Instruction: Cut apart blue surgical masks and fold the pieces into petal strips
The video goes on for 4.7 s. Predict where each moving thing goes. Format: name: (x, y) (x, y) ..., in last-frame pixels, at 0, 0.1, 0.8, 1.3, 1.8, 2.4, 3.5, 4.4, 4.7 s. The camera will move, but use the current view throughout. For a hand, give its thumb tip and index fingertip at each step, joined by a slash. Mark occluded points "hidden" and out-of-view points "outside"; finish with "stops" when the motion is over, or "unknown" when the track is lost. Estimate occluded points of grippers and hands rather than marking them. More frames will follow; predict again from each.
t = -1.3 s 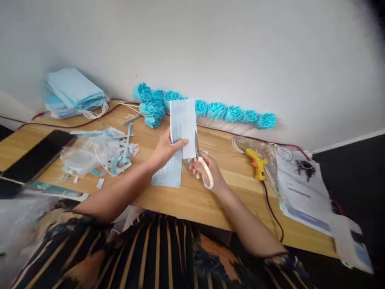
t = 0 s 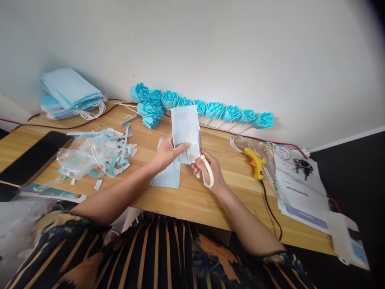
pale blue surgical mask: (185, 133) (185, 133) (185, 133) (184, 134) (180, 135) (185, 140) (185, 140) (180, 144) (184, 149)
left hand: (190, 143)/(187, 138) (191, 144)/(187, 139) (192, 144)/(187, 137) (192, 144)/(188, 139) (189, 139)/(183, 131) (191, 143)/(185, 137) (192, 144)/(187, 137) (187, 137)/(183, 137) (191, 142)/(187, 139)

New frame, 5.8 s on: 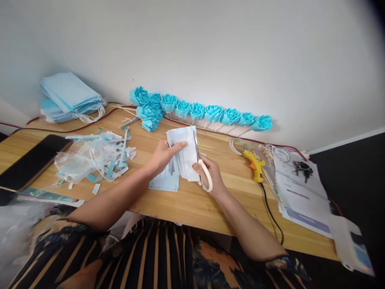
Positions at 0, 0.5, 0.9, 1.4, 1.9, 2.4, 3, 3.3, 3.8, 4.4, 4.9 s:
pale blue surgical mask: (182, 152) (183, 153) (181, 153) (179, 152) (183, 155) (185, 161) stops
left hand: (187, 143)/(186, 144) (187, 143)/(185, 144) (188, 142)/(184, 145) (185, 139)/(182, 143) (189, 144)/(186, 147) (192, 149)/(190, 151) stops
right hand: (192, 163)/(190, 164) (191, 164)/(188, 161) (188, 165)/(185, 158) (189, 165)/(184, 159) (190, 164)/(186, 156) (193, 162)/(188, 154) (194, 162)/(189, 155) (193, 162)/(189, 157) (192, 164)/(189, 158) (192, 163)/(190, 160) (191, 164)/(192, 163)

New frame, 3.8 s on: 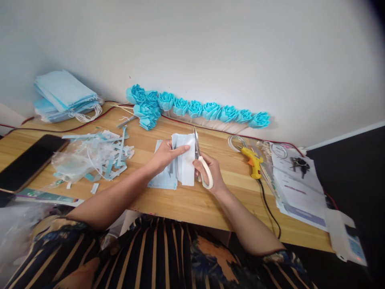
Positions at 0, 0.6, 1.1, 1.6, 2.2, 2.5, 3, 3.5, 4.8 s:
white-handled scissors: (200, 159) (200, 159) (200, 158) (218, 149) (212, 150) (209, 154) (221, 149) (227, 148) (226, 147)
pale blue surgical mask: (183, 158) (183, 158) (183, 158) (195, 148) (190, 149) (179, 141) (188, 150) (193, 156) (193, 135)
left hand: (190, 147)/(188, 149) (191, 146)/(188, 149) (191, 147)/(188, 149) (187, 143)/(183, 147) (189, 147)/(190, 142) (180, 135)/(181, 132) (192, 149)/(192, 146) (185, 138)/(186, 144) (183, 143)/(186, 127)
right hand: (190, 161)/(187, 156) (190, 161)/(188, 158) (189, 162)/(190, 161) (213, 147)/(213, 157) (208, 148)/(207, 158) (202, 157)/(194, 148) (205, 155)/(211, 142) (211, 150)/(217, 140) (210, 149)/(216, 136)

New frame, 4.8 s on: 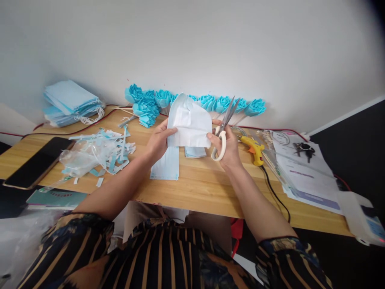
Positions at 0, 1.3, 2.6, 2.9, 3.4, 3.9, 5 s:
white-handled scissors: (222, 131) (234, 110) (266, 101) (247, 113) (228, 124) (229, 127) (219, 135)
pale blue surgical mask: (189, 123) (195, 130) (205, 125) (194, 129) (186, 135) (183, 150) (182, 144)
thin mask edge strip: hidden hidden (230, 147) (218, 147) (191, 171) (196, 157) (212, 164)
left hand: (180, 130)/(182, 117) (176, 121)/(170, 108) (213, 137)/(207, 132) (195, 115)/(202, 122) (200, 163)/(202, 140) unknown
right hand: (207, 135)/(212, 123) (218, 118)/(220, 105) (236, 122)/(237, 96) (227, 120)/(226, 107) (213, 128)/(215, 119) (211, 134)/(213, 120) (206, 140)/(206, 127)

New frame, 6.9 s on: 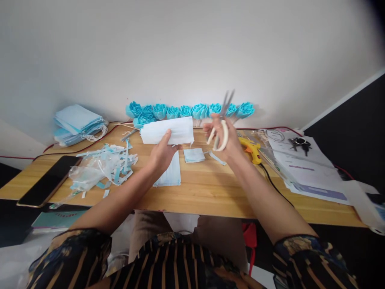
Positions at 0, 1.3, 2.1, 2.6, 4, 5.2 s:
white-handled scissors: (221, 122) (188, 154) (195, 152) stops
pale blue surgical mask: (168, 131) hidden (161, 134) (162, 134) (161, 134) (164, 139)
right hand: (212, 119)/(211, 117) (177, 156)/(176, 155) (185, 151)/(183, 148) (186, 150)/(183, 147) (185, 153)/(183, 149) (188, 150)/(185, 156)

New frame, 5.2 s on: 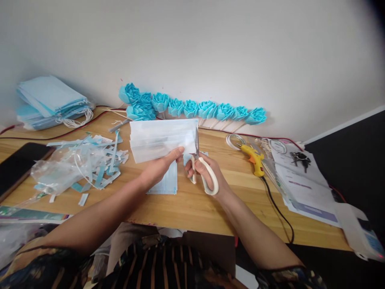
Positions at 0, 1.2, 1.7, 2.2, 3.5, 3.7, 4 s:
left hand: (182, 147)/(176, 162) (185, 149)/(178, 163) (186, 149)/(178, 163) (174, 137)/(181, 146) (173, 132)/(178, 127) (173, 133)/(175, 130) (179, 139)/(180, 141)
right hand: (194, 160)/(186, 163) (194, 158)/(193, 167) (194, 158)/(194, 167) (191, 159)/(194, 168) (193, 161)/(187, 158) (192, 161)/(186, 157) (195, 159)/(190, 160)

